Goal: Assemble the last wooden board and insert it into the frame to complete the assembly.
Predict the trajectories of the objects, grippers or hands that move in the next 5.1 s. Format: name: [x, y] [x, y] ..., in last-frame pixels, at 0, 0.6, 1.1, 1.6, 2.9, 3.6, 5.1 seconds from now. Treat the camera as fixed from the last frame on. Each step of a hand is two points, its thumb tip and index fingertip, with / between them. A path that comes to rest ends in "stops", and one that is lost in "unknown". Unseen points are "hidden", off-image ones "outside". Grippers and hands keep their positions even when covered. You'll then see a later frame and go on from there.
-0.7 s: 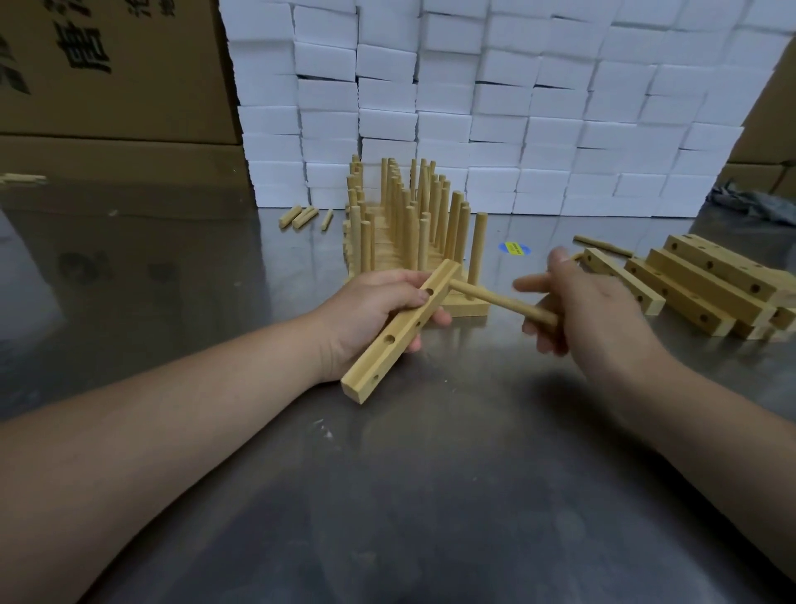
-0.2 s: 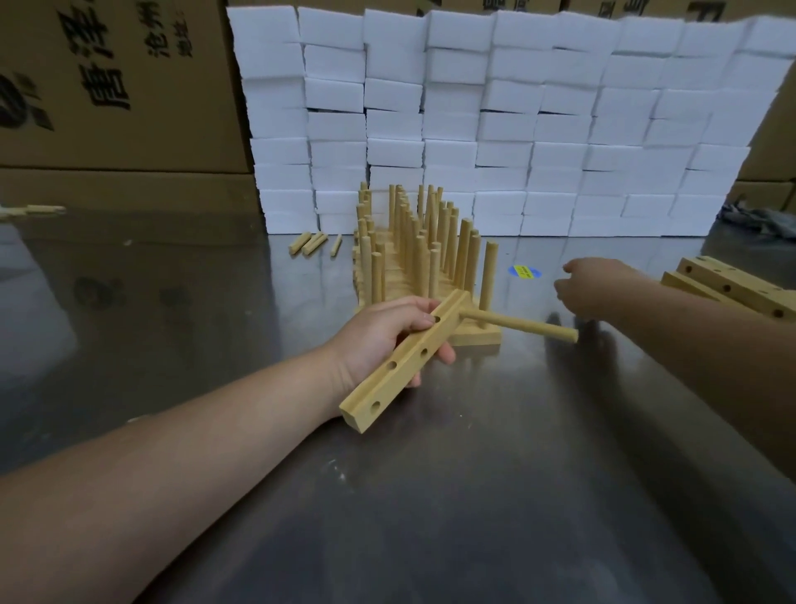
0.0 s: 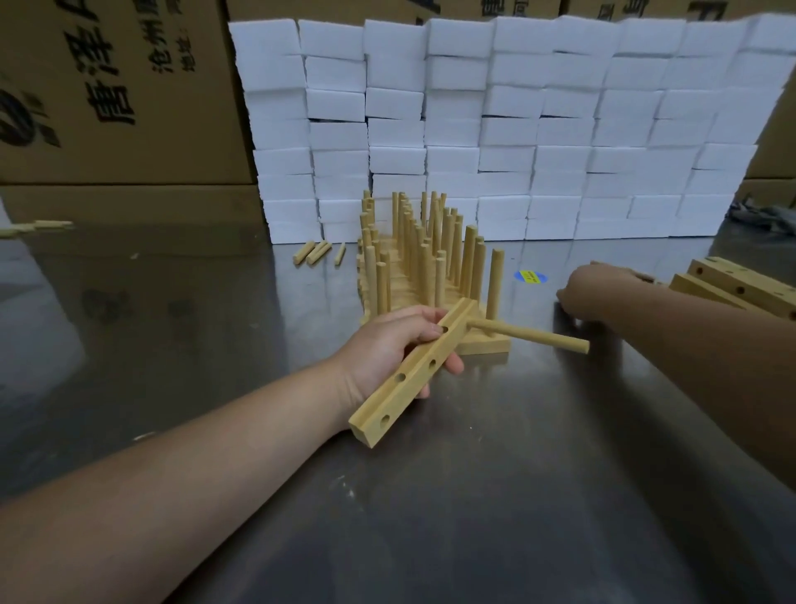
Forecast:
wooden board with holes: [414, 371] [419, 371] [422, 364] [425, 367] [434, 377] [433, 377] [418, 376]
wooden dowel: [529, 334] [526, 332] [521, 309] [528, 316] [543, 333] [539, 334] [513, 292]
wooden dowel: hidden [611, 207] [503, 382] [498, 384] [498, 392] [490, 388] [505, 368]
left hand: [437, 327]/[466, 320] [441, 324]/[463, 316] [439, 319]/[464, 310] [445, 319]/[469, 311] [464, 328]/[490, 328] [459, 325]/[485, 317] [434, 320]/[460, 317]
right hand: [568, 292]/[580, 297] [643, 208]/[580, 193] [517, 386]/[489, 383] [496, 379]/[462, 363] [480, 389]/[446, 354] [477, 379]/[482, 409] unknown

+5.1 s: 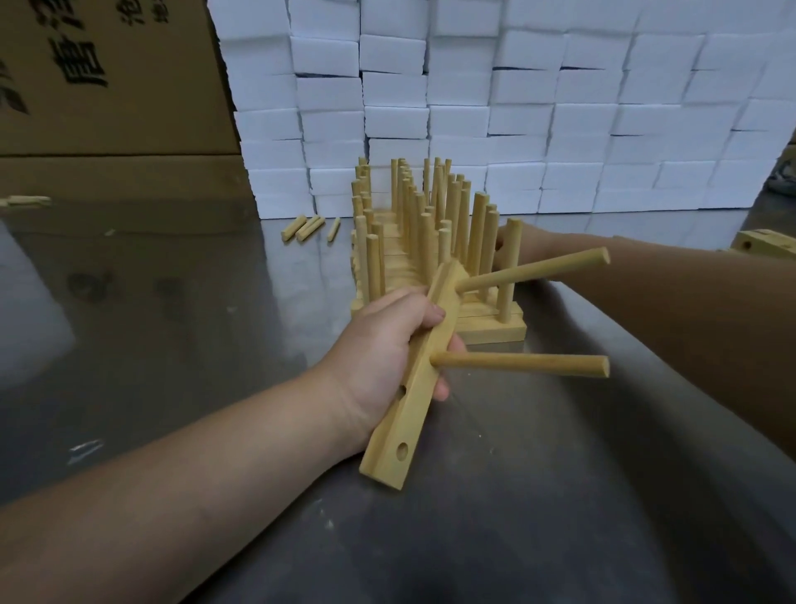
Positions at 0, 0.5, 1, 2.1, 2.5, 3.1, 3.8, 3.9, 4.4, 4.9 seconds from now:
wooden board with holes: [417, 371] [419, 376] [421, 373] [432, 352] [431, 348] [437, 347] [440, 331] [443, 332] [439, 320] [437, 332]
wooden dowel: [534, 270] [541, 277] [542, 277] [548, 275] [548, 269] [561, 274] [568, 259] [573, 265] [573, 253] [627, 231]
wooden dowel: [521, 362] [529, 373] [530, 370] [532, 350] [534, 346] [545, 355] [550, 349] [551, 357] [547, 344] [511, 277]
wooden dowel: hidden hidden [607, 203] [503, 461] [503, 474] [513, 481] [505, 466] [507, 469] [510, 467] [356, 312]
left hand: [436, 304]/[468, 301] [439, 311]/[464, 291] [439, 309]/[465, 293] [456, 292]/[479, 287] [455, 283]/[477, 283] [462, 282]/[488, 280] [461, 266]/[494, 282] [465, 268]/[500, 275] [463, 256]/[499, 267] [495, 283]/[543, 328]

